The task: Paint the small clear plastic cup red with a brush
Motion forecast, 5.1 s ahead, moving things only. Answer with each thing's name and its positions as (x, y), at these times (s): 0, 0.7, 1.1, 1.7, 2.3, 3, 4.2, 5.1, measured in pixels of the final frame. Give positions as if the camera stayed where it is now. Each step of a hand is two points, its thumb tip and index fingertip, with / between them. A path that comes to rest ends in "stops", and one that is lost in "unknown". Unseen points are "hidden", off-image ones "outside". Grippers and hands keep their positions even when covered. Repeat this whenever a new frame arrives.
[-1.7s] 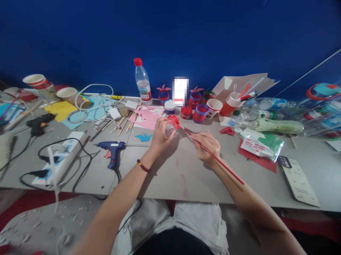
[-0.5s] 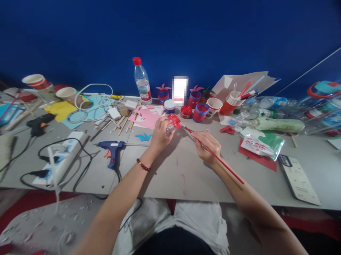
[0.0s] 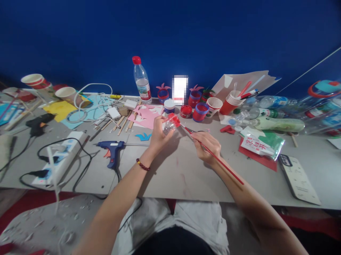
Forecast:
small clear plastic cup partly painted red: (171, 123) (170, 123) (173, 125) (176, 126) (176, 125) (173, 125) (178, 127) (171, 123)
long red paintbrush: (213, 154) (217, 152) (220, 152) (223, 155) (221, 155) (220, 152) (222, 155) (215, 154)
left hand: (174, 129)/(168, 121) (172, 127)/(166, 120) (173, 131)/(173, 122) (173, 131)/(176, 125) (175, 131)/(175, 124) (176, 131)/(171, 121) (177, 134)/(179, 126) (174, 128)/(169, 120)

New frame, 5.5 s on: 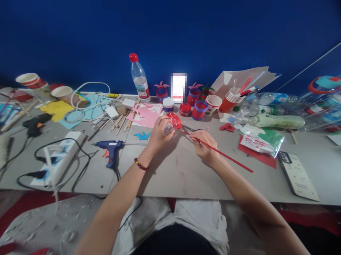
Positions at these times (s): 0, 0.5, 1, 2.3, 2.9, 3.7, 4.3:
small clear plastic cup partly painted red: (173, 125) (175, 125) (178, 127) (172, 123) (175, 125) (180, 128) (175, 123)
long red paintbrush: (217, 151) (222, 152) (222, 154) (212, 155) (215, 152) (218, 156) (217, 158)
left hand: (176, 130)/(172, 121) (174, 131)/(176, 123) (173, 132)/(180, 127) (170, 129)/(172, 121) (172, 131)/(177, 125) (175, 134)/(183, 129) (176, 130)/(170, 116)

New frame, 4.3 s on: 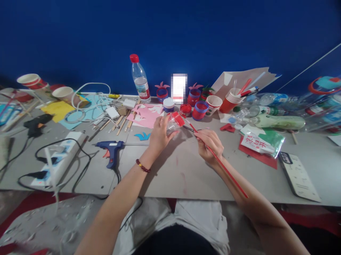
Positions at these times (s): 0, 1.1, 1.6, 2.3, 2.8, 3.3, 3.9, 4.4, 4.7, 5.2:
long red paintbrush: (217, 159) (212, 157) (211, 157) (213, 154) (217, 155) (217, 157) (213, 156) (212, 156) (211, 153) (216, 155)
left hand: (177, 131)/(171, 116) (176, 131)/(170, 122) (174, 128)/(166, 122) (172, 128)/(164, 118) (173, 131)/(170, 120) (172, 131)/(174, 119) (172, 130)/(172, 118) (172, 129)/(170, 118) (171, 128)/(167, 117) (169, 130)/(171, 120)
right hand: (198, 138)/(193, 135) (194, 140)/(187, 137) (194, 141)/(187, 138) (194, 140)/(188, 139) (195, 140)/(189, 138) (197, 139)/(191, 136) (194, 141)/(188, 139) (193, 141)/(188, 140) stops

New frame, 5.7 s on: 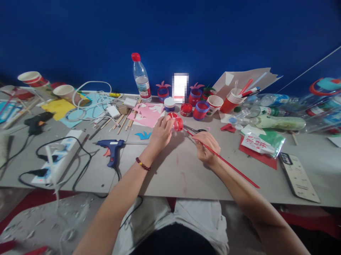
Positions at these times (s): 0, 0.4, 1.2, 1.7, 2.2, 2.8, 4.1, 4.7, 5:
long red paintbrush: (221, 158) (221, 159) (214, 159) (212, 158) (213, 156) (214, 158) (216, 160) (214, 158) (213, 156)
left hand: (168, 131)/(176, 121) (167, 130)/(176, 121) (169, 130)/(175, 121) (168, 130)/(172, 120) (173, 128)/(166, 114) (175, 130)/(166, 117) (176, 133)/(176, 122) (175, 129)/(169, 117) (174, 127)/(166, 115)

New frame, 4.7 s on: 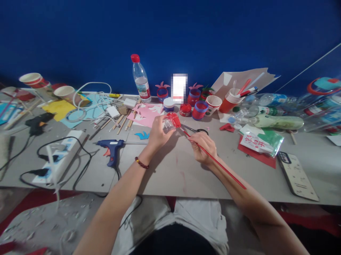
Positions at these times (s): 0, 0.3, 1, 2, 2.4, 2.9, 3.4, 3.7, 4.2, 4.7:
left hand: (174, 129)/(168, 117) (173, 127)/(165, 115) (171, 130)/(169, 117) (170, 131)/(176, 121) (171, 131)/(177, 121) (172, 130)/(173, 119) (171, 128)/(168, 117) (172, 128)/(168, 116) (173, 131)/(172, 118) (170, 132)/(175, 121)

